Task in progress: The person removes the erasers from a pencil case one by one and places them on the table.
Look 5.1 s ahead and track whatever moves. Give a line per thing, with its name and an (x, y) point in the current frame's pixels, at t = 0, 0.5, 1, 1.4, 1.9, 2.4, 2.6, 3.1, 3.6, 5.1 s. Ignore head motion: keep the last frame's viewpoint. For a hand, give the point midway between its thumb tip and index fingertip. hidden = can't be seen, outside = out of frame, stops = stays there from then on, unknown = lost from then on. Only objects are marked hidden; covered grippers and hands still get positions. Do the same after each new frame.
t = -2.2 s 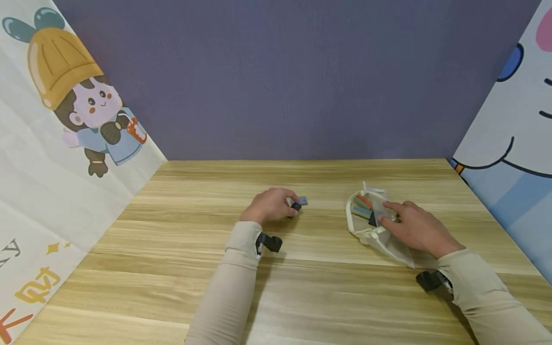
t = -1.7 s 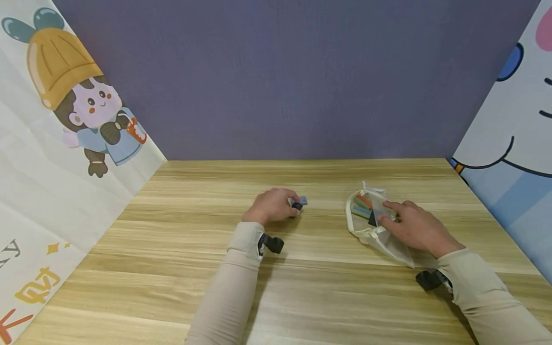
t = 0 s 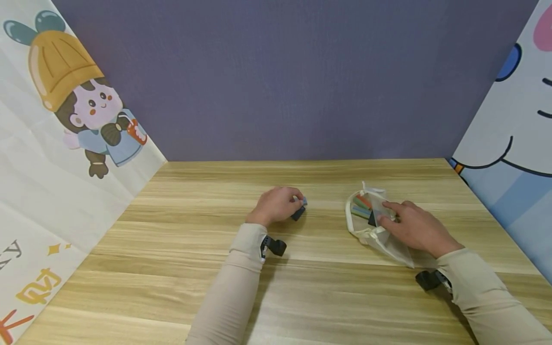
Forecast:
left hand: (306, 202) (307, 204) (305, 205) (306, 204) (308, 203) (314, 205) (317, 206) (326, 211) (337, 220) (370, 220)

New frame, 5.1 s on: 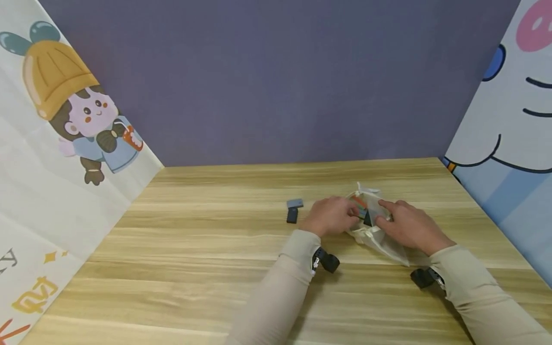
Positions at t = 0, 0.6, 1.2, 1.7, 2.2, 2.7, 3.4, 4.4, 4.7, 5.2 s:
black eraser: (367, 219) (367, 219) (366, 218) (365, 216) (365, 216) (367, 216) (364, 217) (362, 219) (360, 221) (355, 222)
left hand: (364, 220) (374, 220) (374, 222) (373, 220) (377, 219) (377, 221) (374, 219) (369, 219) (363, 223) (357, 224)

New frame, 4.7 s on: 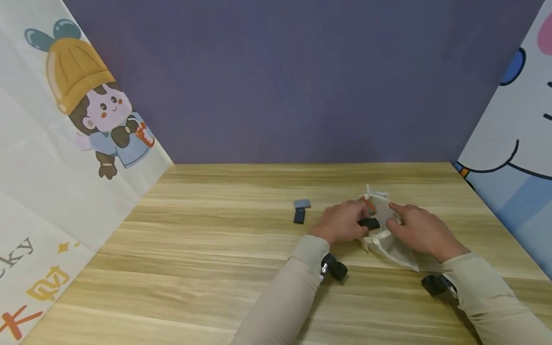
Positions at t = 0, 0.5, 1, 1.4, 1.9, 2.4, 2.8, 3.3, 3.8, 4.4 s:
black eraser: (369, 223) (364, 225) (363, 225) (364, 225) (360, 223) (358, 221) (353, 219) (350, 216) (339, 213) (330, 215)
left hand: (372, 226) (365, 227) (368, 229) (369, 228) (367, 225) (369, 223) (367, 222) (361, 219) (349, 216) (337, 221)

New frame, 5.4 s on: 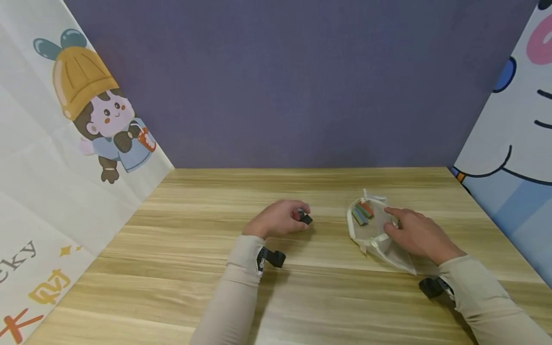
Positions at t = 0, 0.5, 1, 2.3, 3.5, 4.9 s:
black eraser: (305, 218) (303, 221) (302, 225) (303, 230) (297, 233) (297, 233)
left hand: (312, 222) (305, 224) (300, 231) (300, 232) (302, 220) (337, 228)

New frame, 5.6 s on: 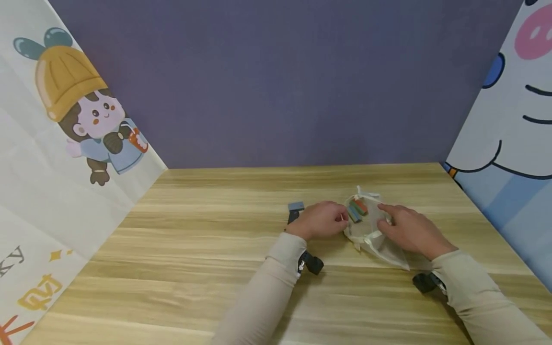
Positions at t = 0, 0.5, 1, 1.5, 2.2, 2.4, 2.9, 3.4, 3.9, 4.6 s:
left hand: (352, 224) (364, 223) (368, 219) (369, 219) (367, 220) (367, 221) (365, 220) (367, 221) stops

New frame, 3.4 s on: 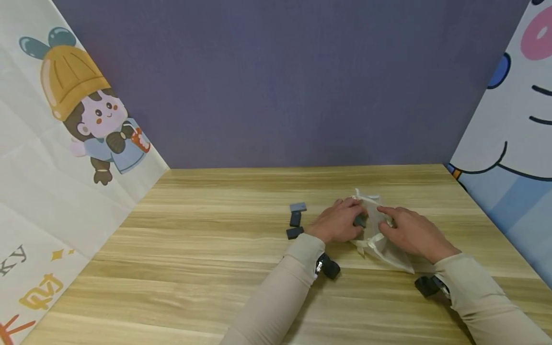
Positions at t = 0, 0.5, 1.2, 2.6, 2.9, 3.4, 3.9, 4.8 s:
green and blue erasers: (360, 221) (359, 222) (357, 223) (351, 218) (351, 217) (350, 215) (349, 212) (341, 215)
left hand: (369, 222) (371, 225) (369, 226) (365, 224) (365, 224) (363, 220) (363, 217) (355, 221)

